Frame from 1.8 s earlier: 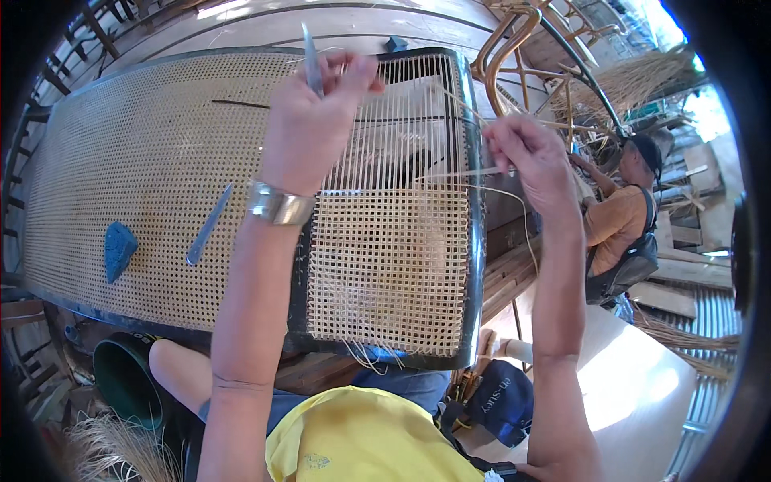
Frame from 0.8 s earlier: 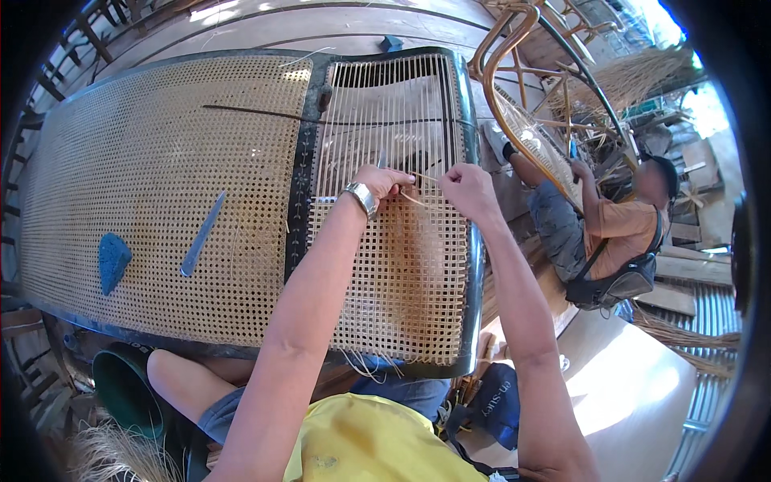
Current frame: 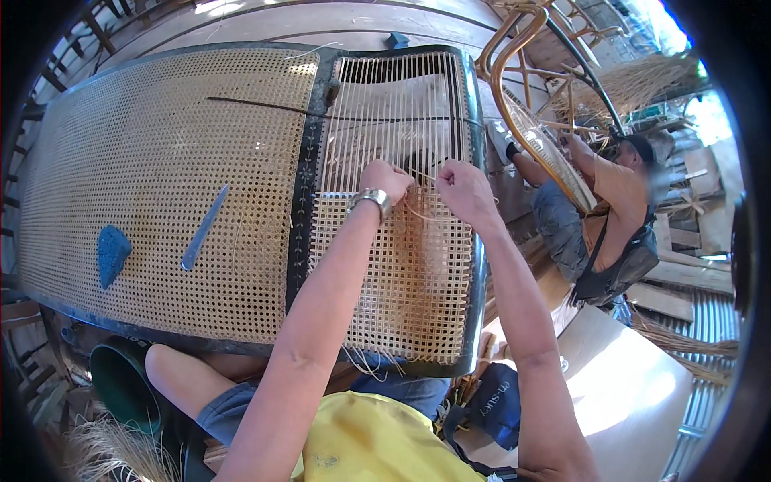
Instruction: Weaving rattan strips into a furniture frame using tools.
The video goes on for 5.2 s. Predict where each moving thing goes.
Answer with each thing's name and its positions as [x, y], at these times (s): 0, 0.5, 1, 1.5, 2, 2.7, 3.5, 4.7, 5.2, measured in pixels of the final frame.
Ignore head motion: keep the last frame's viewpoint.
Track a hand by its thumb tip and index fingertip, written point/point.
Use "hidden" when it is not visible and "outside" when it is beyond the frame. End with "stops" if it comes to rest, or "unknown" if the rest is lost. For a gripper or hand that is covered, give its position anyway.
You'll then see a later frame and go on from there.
long thin rattan strip: [425, 176] [420, 175] [413, 175] [417, 180] [409, 176] [408, 175] [404, 175] stops
left hand: [409, 180]/[404, 182] [401, 177]/[401, 181] [402, 173]/[401, 180] [397, 178]/[394, 181] [388, 176]/[384, 180] [378, 176]/[379, 183] [384, 177]/[384, 184] [374, 177]/[376, 178] [372, 175]/[372, 179]
right hand: [443, 179]/[446, 180] [438, 178]/[441, 179] [432, 175]/[436, 177] [436, 178]/[439, 179] [428, 178]/[433, 176] [431, 176]/[435, 175] [427, 176]/[431, 177] [426, 173]/[430, 172] [432, 174]/[432, 175]

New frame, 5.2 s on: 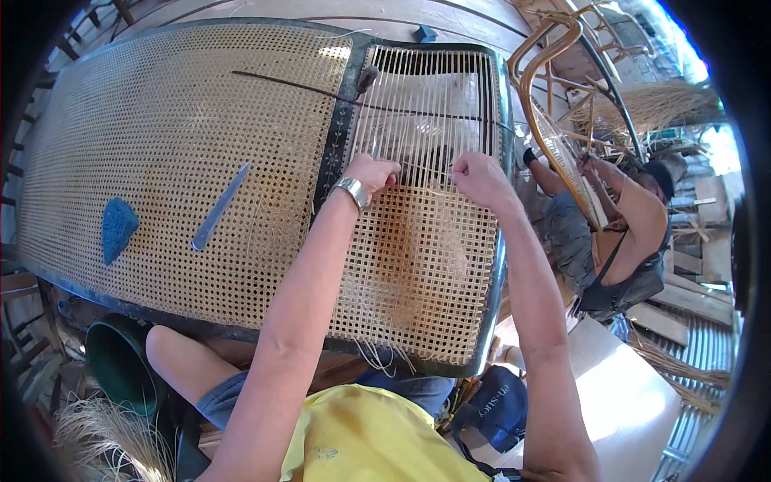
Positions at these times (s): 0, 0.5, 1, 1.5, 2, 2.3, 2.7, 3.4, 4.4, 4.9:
small metal blade tool: hidden [373, 157] [302, 152] [161, 164] [349, 168] [343, 167] [316, 167] [158, 167] [329, 167] hidden
long thin rattan strip: [426, 171] [430, 169] [389, 172] [364, 171] [439, 180] [442, 182] [432, 183] [390, 184] [535, 226] [458, 188]
left hand: [397, 168]/[397, 172] [404, 156]/[404, 164] [319, 162]/[326, 174] [194, 153]/[197, 167] [350, 170]/[339, 161] [350, 177]/[331, 178] [320, 179]/[302, 180] [167, 180]/[156, 184] [338, 178]/[316, 179] [165, 173]/[145, 179]
right hand: [459, 173]/[458, 175] [450, 169]/[453, 167] [450, 184]/[459, 180] [516, 179]/[519, 175] [518, 201]/[518, 209] [527, 207]/[530, 216] [514, 203]/[520, 212] [556, 231]/[560, 240] [648, 339]/[647, 347] [592, 251]/[597, 259]

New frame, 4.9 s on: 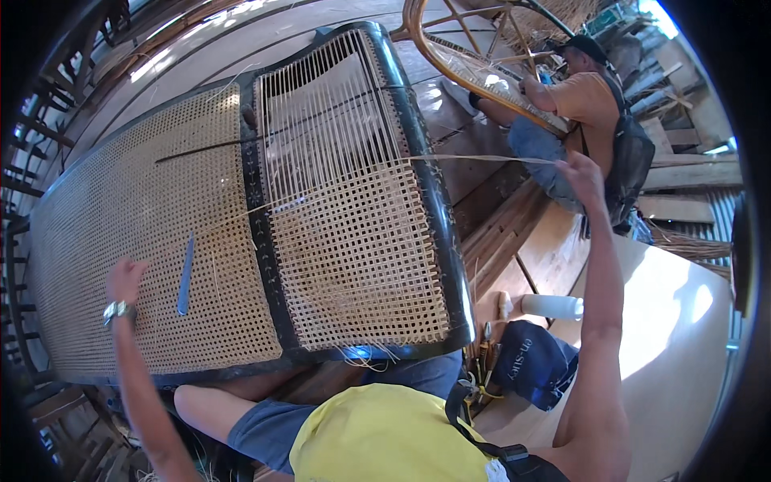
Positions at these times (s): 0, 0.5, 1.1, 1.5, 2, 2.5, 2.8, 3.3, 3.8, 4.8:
small metal blade tool: hidden hidden hidden hidden [364, 158] [376, 148] [372, 146] hidden hidden [396, 164]
long thin rattan strip: [361, 170] [301, 198] [329, 183] [338, 176] [394, 154] [401, 137] [397, 141] [437, 173] [450, 143] [443, 160]
yellow-handled snips: [479, 376] [479, 376] [479, 376] [479, 376] [479, 376] [479, 376] [479, 376] [479, 376] [479, 376] [491, 237]
left hand: [141, 265]/[129, 275] [66, 295]/[58, 289] [278, 210]/[271, 206] [289, 205]/[282, 206] [374, 168]/[363, 153] [392, 154]/[387, 155] [391, 154]/[386, 153] [407, 170]/[406, 166] [418, 153]/[410, 151] [414, 173]/[411, 172]
right hand: [558, 164]/[569, 170] [414, 155]/[426, 153] [433, 150]/[431, 145] [468, 148]/[463, 147] [438, 132]/[433, 125] [426, 138]/[424, 130] [420, 143]/[414, 134] [460, 170]/[459, 165] [485, 376]/[497, 362] [470, 217]/[446, 216]

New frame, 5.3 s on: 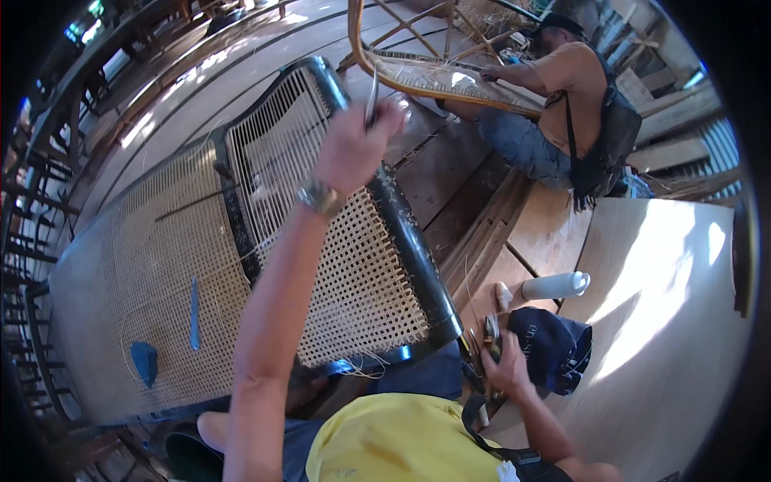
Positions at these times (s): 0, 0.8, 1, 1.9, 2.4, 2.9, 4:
small metal blade tool: [372, 99] [244, 248] [236, 254] [293, 208] [337, 176] [337, 176] hidden
long thin rattan strip: [283, 229] [284, 221] [275, 226] [329, 185] [339, 163] [332, 167] [273, 224]
yellow-handled snips: [492, 343] [482, 366] stops
left hand: [395, 113]/[392, 119] [244, 260]/[240, 256] [234, 267]/[229, 263] [318, 196]/[308, 190] [354, 181]/[351, 179] stops
right hand: [485, 352]/[499, 333] [368, 169]/[370, 153] [366, 169]/[377, 166] [392, 150]/[392, 146] [371, 156]/[367, 149] [367, 165]/[358, 159] [388, 158]/[385, 153]

